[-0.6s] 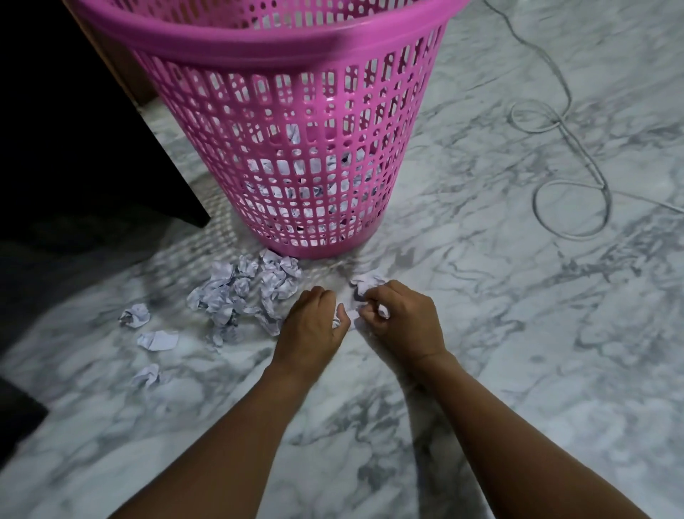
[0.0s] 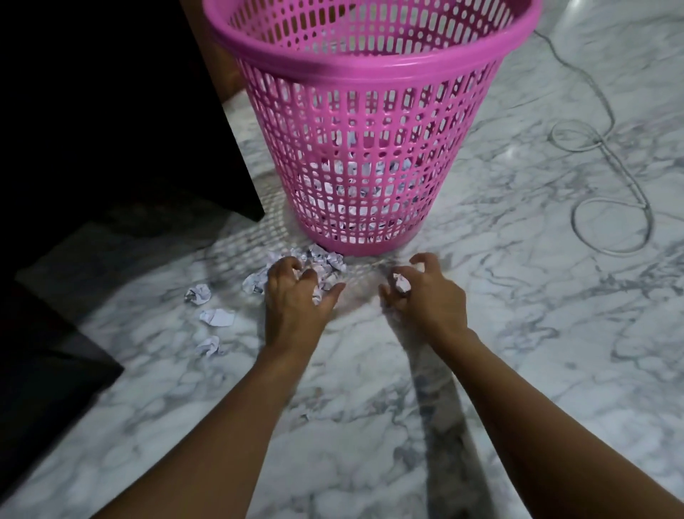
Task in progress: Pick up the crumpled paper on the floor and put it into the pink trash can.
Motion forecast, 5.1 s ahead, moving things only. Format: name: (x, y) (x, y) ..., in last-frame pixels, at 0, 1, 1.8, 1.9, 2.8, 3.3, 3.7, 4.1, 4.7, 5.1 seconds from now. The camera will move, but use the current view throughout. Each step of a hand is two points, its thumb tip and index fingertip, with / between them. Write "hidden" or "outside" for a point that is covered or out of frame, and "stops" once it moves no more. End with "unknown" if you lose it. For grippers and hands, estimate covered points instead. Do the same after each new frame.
bunch of crumpled white paper: (314, 291) (308, 319) (297, 342) (289, 339) (229, 329) (198, 301) (211, 296) (209, 300) (239, 275) (176, 118)
bunch of crumpled white paper: (402, 282) hidden (316, 295) (320, 290) (263, 290) (263, 300) (231, 249) (237, 248) (305, 241) (260, 107)
left hand: (336, 287)/(311, 291) (306, 326)/(301, 323) (305, 341)/(286, 339) (296, 342)/(286, 344) (232, 339)/(237, 334) (209, 309)/(169, 269) (212, 305)/(207, 288) (208, 307)/(205, 297) (248, 282)/(243, 284) (207, 124)/(194, 124)
right hand: (384, 287)/(392, 275) (308, 276)/(309, 252) (303, 298)/(309, 285) (306, 298)/(312, 287) (255, 286)/(247, 271) (263, 317)/(250, 301) (222, 267)/(216, 244) (228, 264)/(228, 253) (289, 250)/(292, 247) (224, 132)/(221, 110)

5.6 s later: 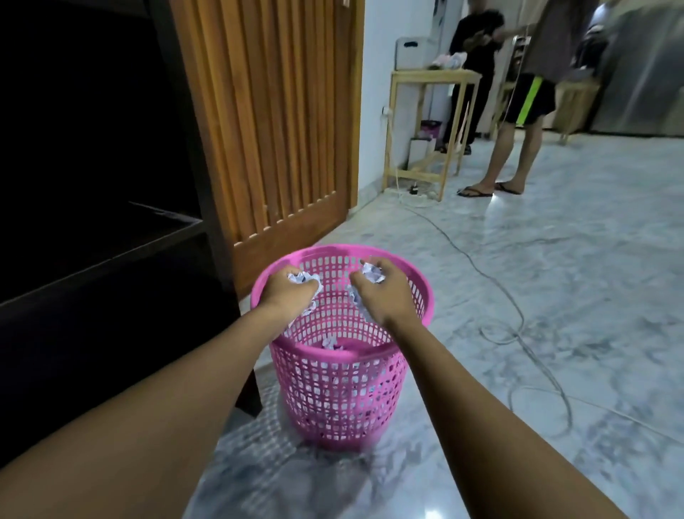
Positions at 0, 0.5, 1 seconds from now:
pink plastic trash can: (342, 348) (342, 348) (327, 414)
left hand: (315, 277)/(310, 275) (290, 308)/(265, 273) (217, 393)/(237, 369)
right hand: (353, 272)/(357, 271) (396, 308)/(413, 280) (419, 323)/(419, 325)

